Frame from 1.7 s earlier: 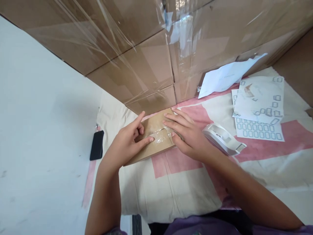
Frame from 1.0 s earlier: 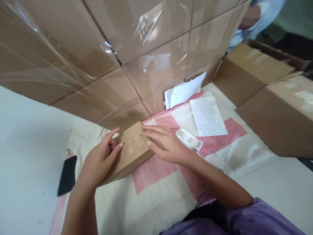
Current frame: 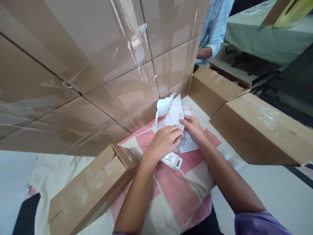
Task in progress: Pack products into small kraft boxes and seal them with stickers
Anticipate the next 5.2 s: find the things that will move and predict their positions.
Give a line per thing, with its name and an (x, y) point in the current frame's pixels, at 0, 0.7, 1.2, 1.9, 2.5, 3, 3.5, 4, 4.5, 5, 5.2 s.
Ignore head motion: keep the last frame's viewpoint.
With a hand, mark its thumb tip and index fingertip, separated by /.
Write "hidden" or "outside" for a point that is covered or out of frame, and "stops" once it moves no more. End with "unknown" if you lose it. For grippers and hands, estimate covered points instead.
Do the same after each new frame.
mostly used sticker sheet: (175, 114) (170, 121) (173, 121) (170, 120) (175, 116) (174, 116) (172, 115) (177, 113) (182, 113) stops
small sticker: hidden hidden hidden hidden (176, 129) (174, 128) (171, 130) (167, 132) (162, 130) (244, 66) hidden
taped kraft box: (264, 131) (264, 131) (264, 131) (264, 131) (264, 131) (264, 131) (264, 131) (264, 131) (264, 131) (282, 124) (282, 122)
left hand: (177, 137)/(183, 140) (176, 131)/(176, 123) (176, 130)/(175, 129) (176, 131)/(174, 135) (178, 131)/(176, 136) (176, 129)/(173, 139) (173, 132)/(172, 141) (167, 130)/(170, 135) (164, 132)/(165, 138) (247, 88)/(242, 67) (251, 80)/(238, 58)
right hand: (178, 119)/(178, 121) (181, 119)/(178, 125) (177, 123)/(176, 116) (174, 125)/(177, 117) (180, 123)/(182, 115) (177, 122)/(181, 116) (183, 118)/(187, 112) (178, 125)/(178, 118) (264, 163)/outside (251, 141)/(286, 135) (268, 138)/(292, 136)

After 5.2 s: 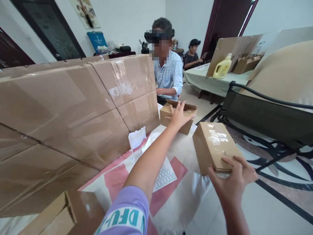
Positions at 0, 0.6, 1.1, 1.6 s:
long kraft box: (56, 217) (56, 217) (56, 217) (87, 214)
taped kraft box: (215, 148) (188, 126) (181, 124) (181, 124)
taped kraft box: (176, 118) (165, 107) stops
left hand: (194, 116)/(184, 101) (177, 117)/(178, 117) (115, 192)/(115, 196) outside/(12, 232)
right hand: (209, 162)/(221, 159) (193, 133)/(196, 126) (114, 204)/(107, 198) (74, 215)/(75, 220)

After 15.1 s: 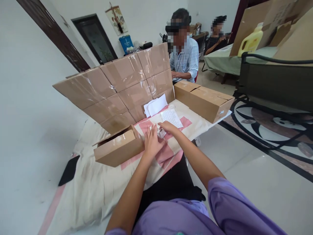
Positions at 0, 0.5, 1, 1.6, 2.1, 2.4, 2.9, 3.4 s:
piece of clear tape: hidden hidden hidden (162, 134) (163, 134) (163, 134) (166, 134) (149, 149)
left hand: (163, 140)/(155, 126) (164, 135)/(152, 125) (164, 134)/(151, 124) (161, 134)/(152, 124) (163, 133)/(152, 124) (163, 134)/(152, 124) (161, 135)/(155, 126) (148, 147)/(148, 146)
right hand: (157, 124)/(160, 129) (156, 129)/(159, 132) (159, 129)/(163, 130) (162, 132)/(166, 132) (163, 133)/(165, 133) (161, 130)/(164, 133) (166, 132)/(173, 138) (149, 154)/(151, 154)

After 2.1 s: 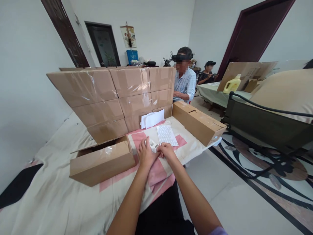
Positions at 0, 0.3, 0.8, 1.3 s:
piece of clear tape: (158, 149) (157, 149) (163, 151) (145, 167)
left hand: (157, 149)/(148, 137) (157, 149)/(148, 137) (157, 151)/(151, 140) (145, 164)/(143, 163)
right hand: (158, 149)/(161, 150) (156, 145)/(159, 149) (163, 149)/(169, 156) (145, 174)/(146, 174)

